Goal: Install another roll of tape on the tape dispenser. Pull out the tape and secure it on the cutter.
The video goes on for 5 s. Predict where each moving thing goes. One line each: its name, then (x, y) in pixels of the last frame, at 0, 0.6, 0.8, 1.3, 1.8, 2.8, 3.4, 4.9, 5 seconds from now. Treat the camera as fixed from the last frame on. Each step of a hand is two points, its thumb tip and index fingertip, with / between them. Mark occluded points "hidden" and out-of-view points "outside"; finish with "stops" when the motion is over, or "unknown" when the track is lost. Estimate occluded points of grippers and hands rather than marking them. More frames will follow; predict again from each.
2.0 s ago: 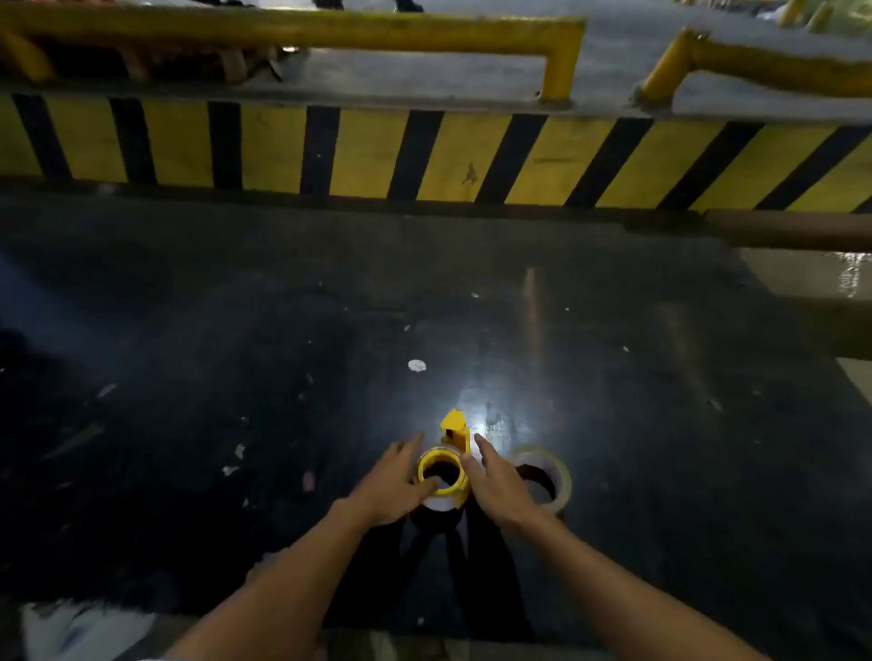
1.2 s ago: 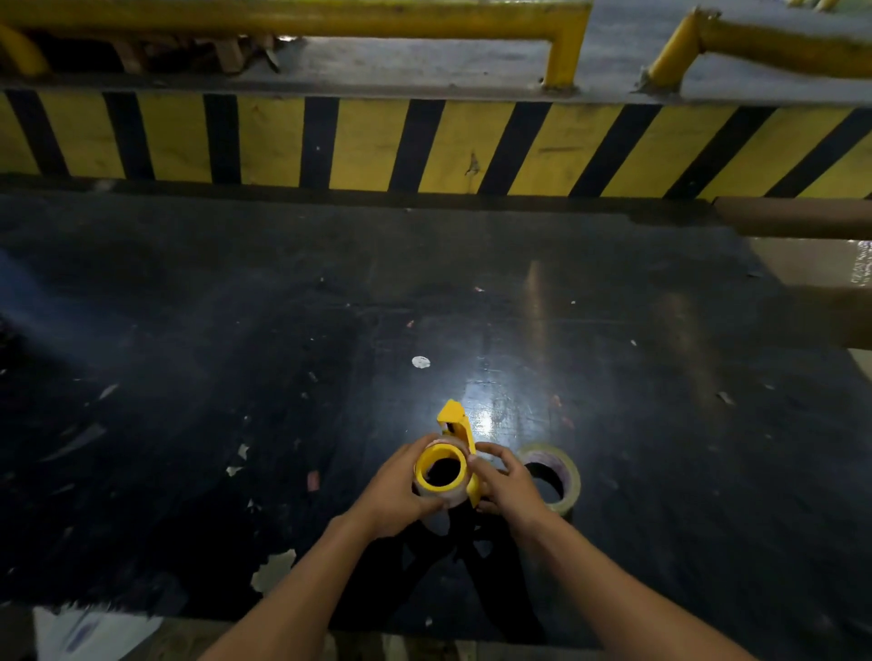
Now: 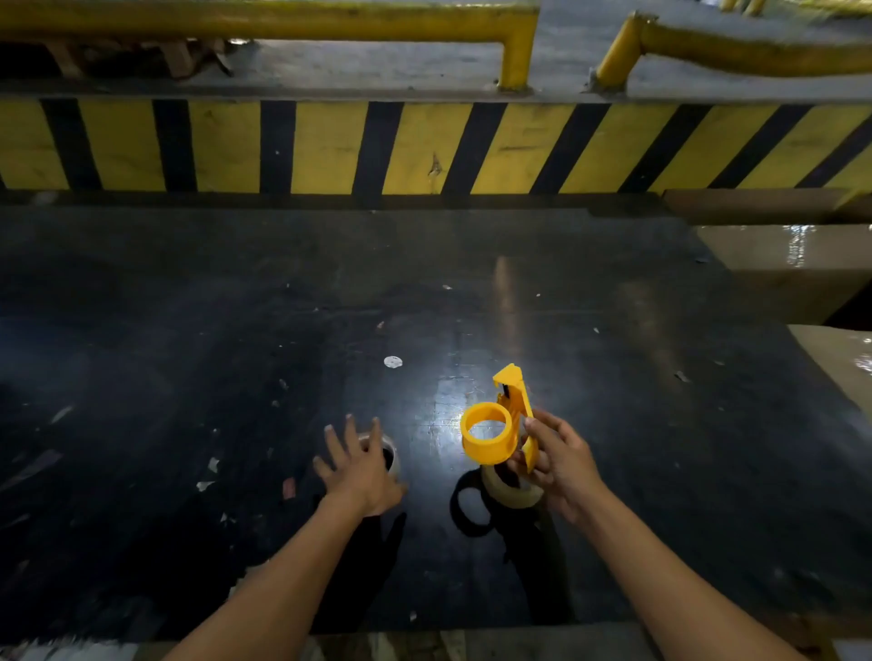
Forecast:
yellow tape dispenser: (501, 421) (610, 433) (615, 440) (602, 454) (546, 447) (535, 413) (539, 394) (501, 400) (500, 398)
full clear tape roll: (514, 480) (514, 480) (519, 466) (514, 463) (512, 452) (521, 431) (525, 407) (514, 426) (511, 424)
left hand: (409, 480)/(372, 417) (547, 501)/(540, 428) (546, 495)/(536, 433) (533, 492)/(529, 442) (535, 481)/(517, 413) (493, 406)/(472, 376) (504, 407)/(494, 376) (528, 435)/(486, 349) (523, 433)/(481, 346)
right hand: (524, 421)/(527, 415) (634, 438)/(637, 430) (641, 444)/(644, 431) (624, 457)/(629, 439) (556, 457)/(559, 436) (554, 429)/(556, 409) (555, 408)/(558, 387) (537, 409)/(515, 388) (532, 411)/(513, 386)

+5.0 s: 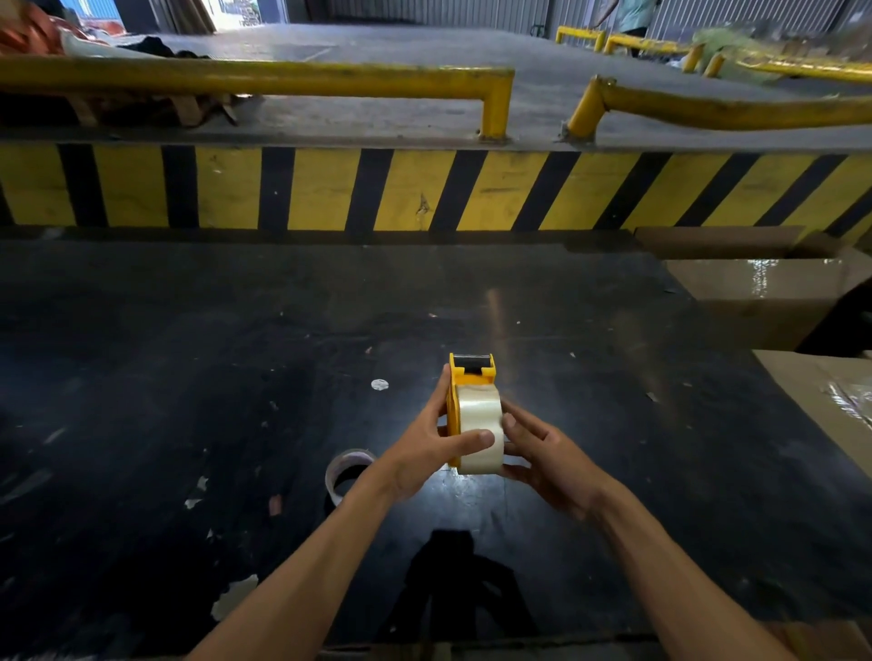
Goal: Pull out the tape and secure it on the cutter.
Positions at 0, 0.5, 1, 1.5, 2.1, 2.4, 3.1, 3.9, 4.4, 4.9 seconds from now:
yellow tape dispenser: (471, 408) (452, 407) (449, 414) (462, 418) (468, 425) (472, 426) (441, 388) (450, 386) (436, 389) (457, 415)
full clear tape roll: (480, 429) (466, 433) (465, 434) (471, 447) (474, 456) (477, 458) (438, 419) (440, 427) hidden hidden
left hand: (491, 438)/(455, 361) (480, 445)/(442, 359) (487, 457)/(443, 365) (488, 468)/(453, 373) (491, 477)/(460, 379) (492, 481)/(463, 380) (455, 430)/(418, 353) (448, 386)/(446, 343) (431, 403)/(412, 338) (446, 438)/(446, 375)
right hand: (498, 417)/(483, 397) (464, 420)/(460, 383) (470, 377)/(468, 380) (486, 351)/(486, 364) (477, 348)/(476, 357) (477, 353)/(475, 364) (480, 397)/(454, 389) (448, 417)/(464, 373) (459, 423)/(455, 385) (456, 336)/(452, 321)

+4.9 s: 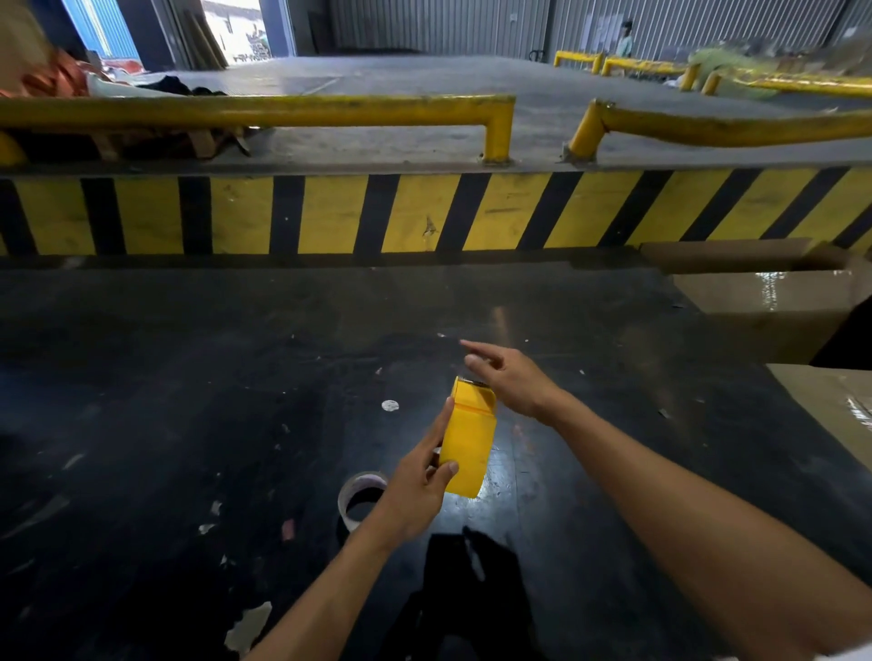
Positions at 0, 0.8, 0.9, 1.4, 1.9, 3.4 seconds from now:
yellow tape dispenser: (469, 438) (470, 446) (473, 445) (483, 452) (490, 451) (483, 504)
full clear tape roll: hidden hidden hidden hidden (459, 463) (476, 524)
left hand: (458, 460)/(458, 397) (457, 461)/(462, 401) (459, 458)/(463, 397) (476, 466)/(462, 401) (486, 474)/(447, 407) (452, 510)/(453, 486)
right hand: (466, 358)/(462, 343) (479, 383)/(471, 383) (480, 387)/(475, 384) (500, 408)/(485, 394) (472, 446)/(494, 396) (481, 498)/(486, 456)

